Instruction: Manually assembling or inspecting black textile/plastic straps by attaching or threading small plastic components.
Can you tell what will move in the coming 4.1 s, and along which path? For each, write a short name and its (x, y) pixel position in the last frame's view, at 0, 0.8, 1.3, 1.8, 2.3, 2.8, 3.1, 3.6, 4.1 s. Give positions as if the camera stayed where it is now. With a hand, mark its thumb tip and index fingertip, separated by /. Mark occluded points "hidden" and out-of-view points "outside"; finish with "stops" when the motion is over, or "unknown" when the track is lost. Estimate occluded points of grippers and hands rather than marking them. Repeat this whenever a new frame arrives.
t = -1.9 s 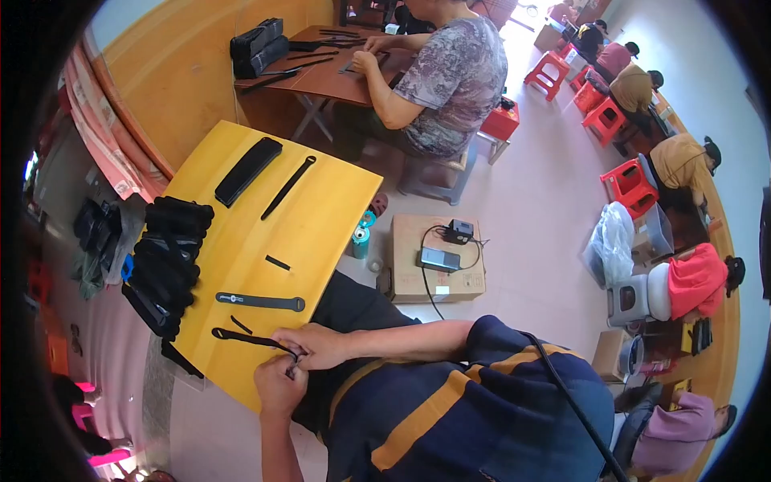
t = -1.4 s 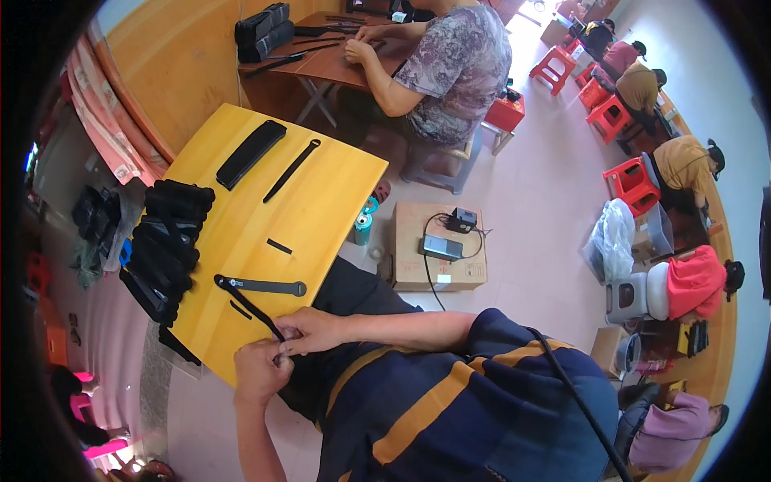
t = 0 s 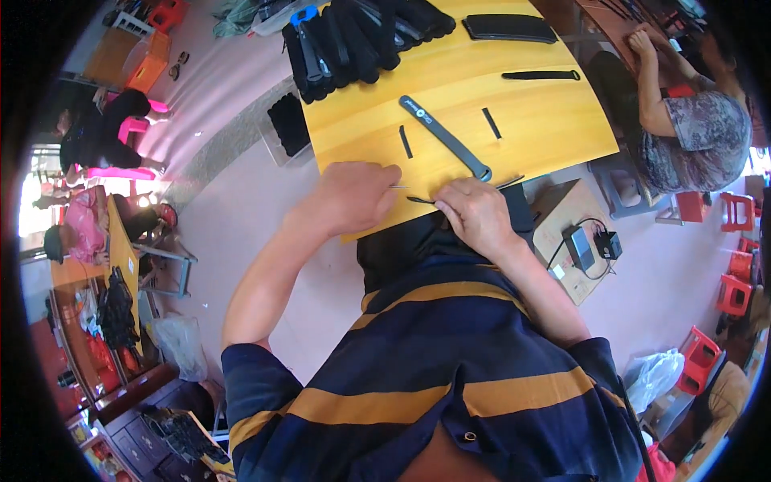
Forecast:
black hook-and-loop strap: (464, 195) (434, 204) (431, 203) (484, 185) stops
black hook-and-loop strap: (464, 195) (434, 204) (431, 203) (484, 185) stops
small pick tool with yellow handle: (388, 186) (404, 199) (406, 199) (391, 193) (375, 188) (381, 182) (384, 179) (376, 185) hidden
left hand: (389, 200)/(385, 190) (396, 203)/(395, 199) (397, 201)/(395, 200) (396, 198)/(397, 199) (394, 198)/(400, 197) (399, 191)/(400, 191) (392, 198)/(398, 195) (382, 201)/(386, 198) (379, 201)/(385, 201)
right hand: (441, 205)/(446, 202) (441, 207)/(447, 203) (434, 208)/(437, 201) (424, 204)/(428, 200) (424, 201)/(428, 199) (422, 199)/(425, 194) (420, 202)/(423, 197) stops

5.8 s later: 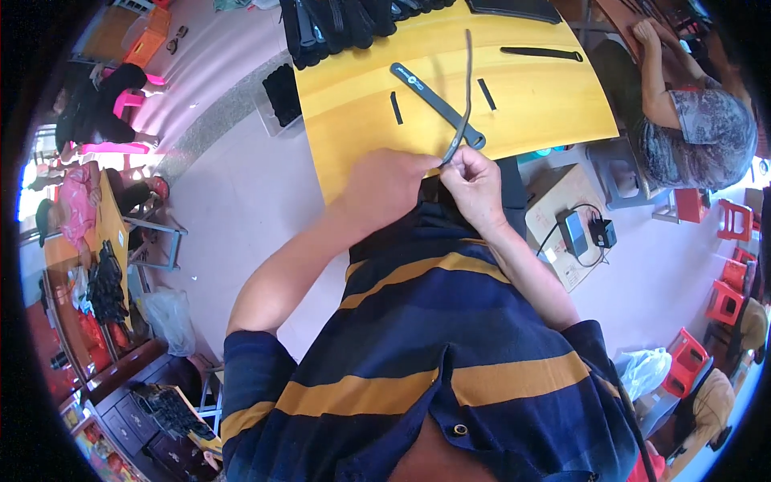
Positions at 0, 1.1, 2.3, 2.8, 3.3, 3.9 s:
black hook-and-loop strap: (466, 112) (425, 103) (460, 216) (418, 73) outside (589, 22)
black hook-and-loop strap: (466, 112) (428, 103) (555, 269) (446, 188) (564, 64) (618, 93)
small pick tool with yellow handle: hidden (407, 193) hidden (280, 77) outside outside
left hand: (416, 167)/(435, 161) (438, 194)/(423, 199) (351, 214)/(323, 210) (287, 58)/(260, 89) outside (567, 2)/outside
right hand: (442, 166)/(449, 176) (446, 189)/(440, 204) (614, 287)/(614, 288) (635, 270)/(624, 284) (571, 119)/(587, 72) (615, 119)/(583, 124)

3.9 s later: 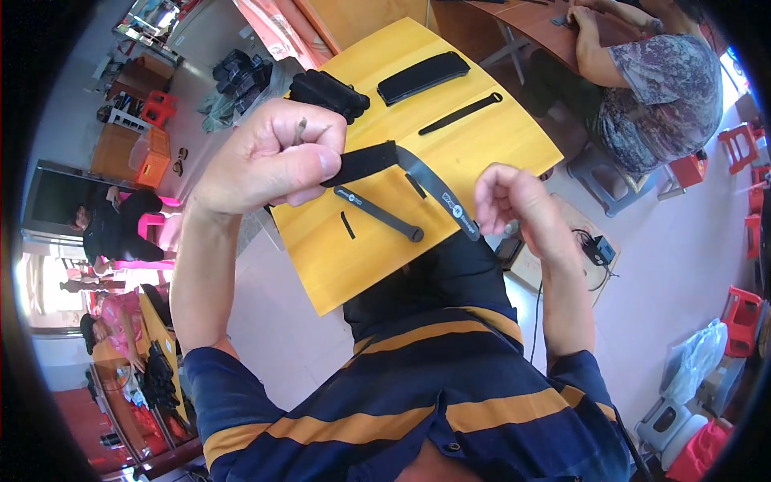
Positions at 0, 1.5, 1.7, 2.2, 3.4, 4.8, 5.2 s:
black hook-and-loop strap: (359, 163) (498, 95) (520, 90) (478, 132) stops
black hook-and-loop strap: (438, 190) (547, 244) (551, 253) (583, 225) (498, 151) stops
dark strap with white logo: (378, 213) (378, 213) (378, 213) (378, 213) (378, 213) (381, 257) (382, 246)
thin stack of dark logo straps: (378, 213) (378, 213) (378, 213) (378, 213) (378, 213) (381, 257) (382, 246)
small pick tool with yellow handle: (298, 139) (442, 105) (462, 109) (415, 158) (306, 235) (322, 258) (327, 270)
left hand: (335, 159)/(296, 178) (474, 95)/(457, 112) (497, 95)/(484, 110) (443, 152)/(432, 163) (331, 226)/(326, 237) (338, 251)/(345, 249) (333, 271)/(335, 267)
right hand: (497, 181)/(478, 196) (580, 256)/(582, 272) (576, 259)/(578, 276) (594, 234)/(600, 255) (486, 161)/(500, 144) (397, 270)/(390, 252) (379, 255)/(371, 245)

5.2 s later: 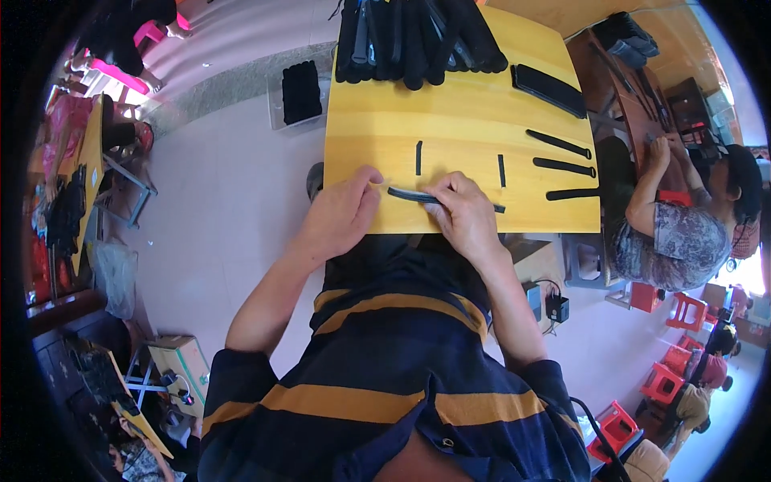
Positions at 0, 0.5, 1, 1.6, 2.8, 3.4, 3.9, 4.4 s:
dark strap with white logo: (436, 199) (432, 200) (432, 202) (425, 200) (419, 204) (422, 201) (424, 198) (427, 184)
thin stack of dark logo straps: (436, 199) (432, 200) (432, 202) (425, 200) (419, 204) (422, 201) (424, 198) (427, 184)
small pick tool with yellow handle: (367, 187) (390, 193) (398, 195) hidden hidden hidden hidden hidden
left hand: (376, 193)/(378, 189) (381, 201)/(384, 199) (393, 200)/(388, 200) (375, 195)/(375, 195) (366, 200)/(374, 199) (362, 193)/(365, 191) stops
right hand: (430, 205)/(427, 190) (424, 204)/(425, 190) (423, 205)/(425, 194) (419, 205)/(421, 196) (413, 208)/(416, 201) (395, 209)/(400, 199) (387, 208)/(392, 201) (393, 216)/(400, 206)

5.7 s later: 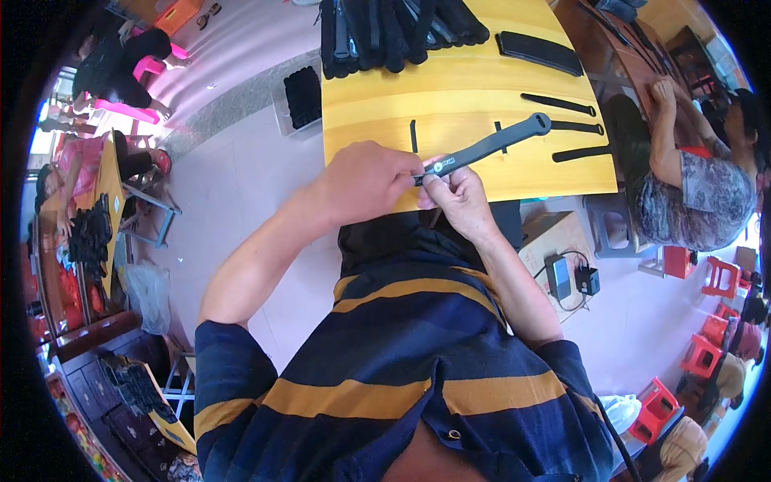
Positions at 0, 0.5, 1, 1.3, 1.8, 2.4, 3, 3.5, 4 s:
dark strap with white logo: (479, 149) (477, 147) (481, 150) (479, 157) (463, 168) (455, 166) (456, 174) (383, 147) (369, 169)
thin stack of dark logo straps: (479, 149) (478, 147) (482, 151) (479, 157) (463, 168) (455, 166) (457, 174) (383, 148) (368, 169)
left hand: (412, 184)/(415, 174) (414, 192)/(402, 180) (412, 190)/(406, 182) (408, 201)/(404, 197) (400, 219)/(398, 221) (407, 236)/(396, 220) (404, 249)/(385, 246) (422, 229)/(395, 230) (414, 228)/(398, 227)
right hand: (423, 176)/(420, 169) (427, 180)/(419, 179) (421, 185)/(415, 182) (421, 197)/(415, 199) (416, 224)/(406, 235) (416, 218)/(404, 229) (423, 246)/(423, 256) (421, 205)/(408, 208) (421, 208)/(412, 219)

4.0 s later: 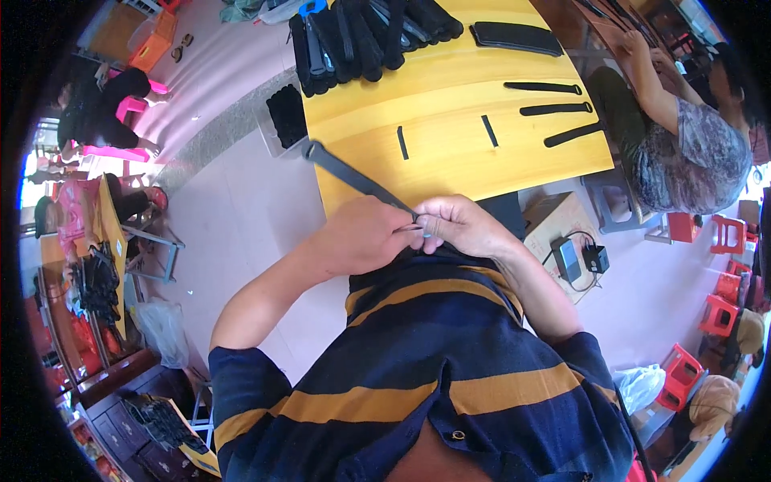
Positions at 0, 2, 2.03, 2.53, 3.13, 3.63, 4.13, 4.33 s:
dark strap with white logo: (361, 183) (366, 103) (368, 102) stops
thin stack of dark logo straps: (361, 183) (442, 230) (443, 228) (436, 222) (459, 224) (483, 211) (431, 196) (445, 184)
small pick tool with yellow handle: hidden hidden hidden hidden (433, 225) (428, 189) (404, 195) (387, 194)
left hand: (415, 235)/(399, 236) (397, 101)/(385, 101) (397, 101)/(385, 101) (430, 237)/(427, 210) (459, 240)/(448, 236) (432, 195)/(438, 187) (417, 203)/(417, 186) (406, 191)/(403, 183)
right hand: (419, 214)/(412, 226) (492, 244)/(488, 254) (493, 243)/(489, 253) (469, 221)/(455, 229) (478, 204)/(472, 180) (481, 172)/(470, 158) (424, 197)/(426, 179) (429, 193)/(429, 178)

